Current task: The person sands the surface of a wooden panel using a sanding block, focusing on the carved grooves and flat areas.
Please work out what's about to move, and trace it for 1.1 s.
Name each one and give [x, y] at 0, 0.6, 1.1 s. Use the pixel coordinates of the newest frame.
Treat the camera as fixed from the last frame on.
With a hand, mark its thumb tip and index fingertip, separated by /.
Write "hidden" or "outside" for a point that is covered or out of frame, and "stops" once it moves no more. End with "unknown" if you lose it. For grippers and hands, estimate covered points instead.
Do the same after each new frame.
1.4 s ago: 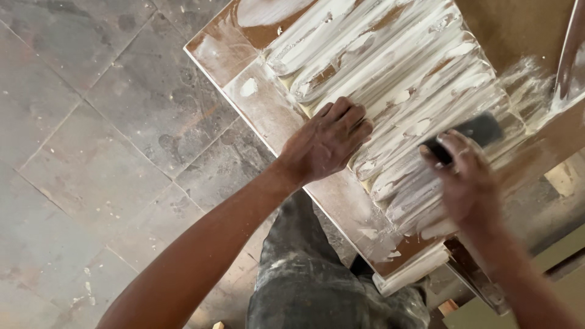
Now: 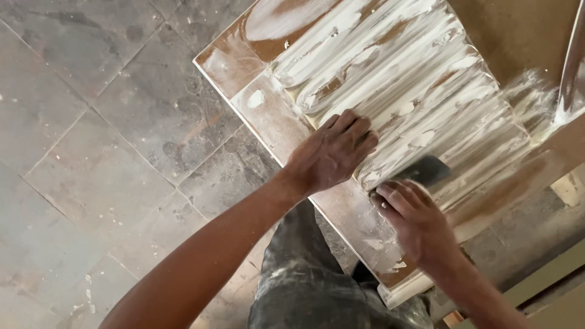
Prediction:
dark sanding block: [411, 179] [438, 164] [405, 182]
right hand: [403, 196]/[385, 184] [416, 179]/[411, 164] [413, 183]/[415, 166]

